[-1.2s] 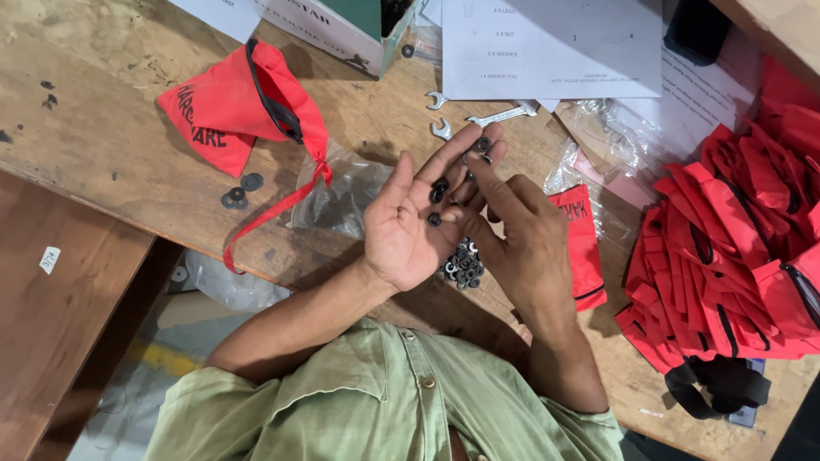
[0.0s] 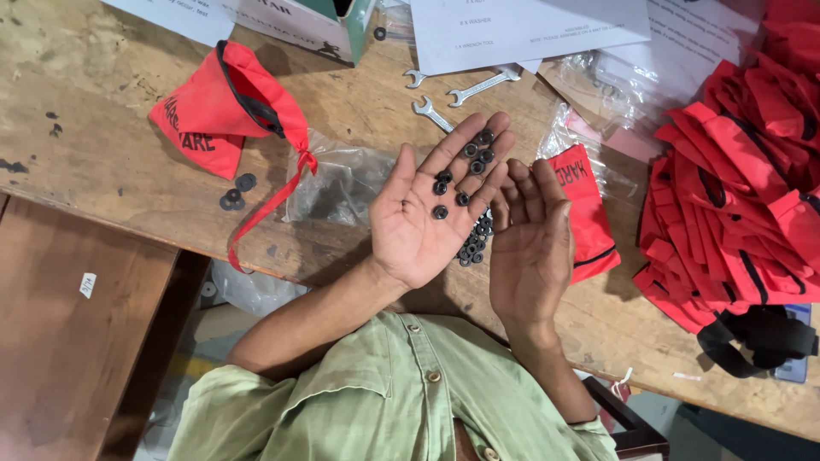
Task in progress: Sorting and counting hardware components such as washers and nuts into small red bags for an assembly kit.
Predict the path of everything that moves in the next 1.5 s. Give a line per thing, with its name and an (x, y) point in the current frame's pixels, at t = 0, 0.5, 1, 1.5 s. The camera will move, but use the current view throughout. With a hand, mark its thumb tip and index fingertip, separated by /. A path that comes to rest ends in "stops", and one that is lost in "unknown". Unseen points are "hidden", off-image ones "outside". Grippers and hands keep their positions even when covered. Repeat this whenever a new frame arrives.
handful of black washers and nuts: (464, 170) (513, 216) (573, 265) (579, 313)
flat red HARDWARE zip bag: (580, 215) (580, 215) (580, 215) (557, 218)
left hand: (405, 143)/(483, 116) (502, 197)/(544, 207) (574, 238)/(569, 202) (565, 267)/(573, 258)
right hand: (571, 209)/(541, 162) (538, 207)/(512, 184) (616, 266)/(584, 235) (623, 321)/(591, 287)

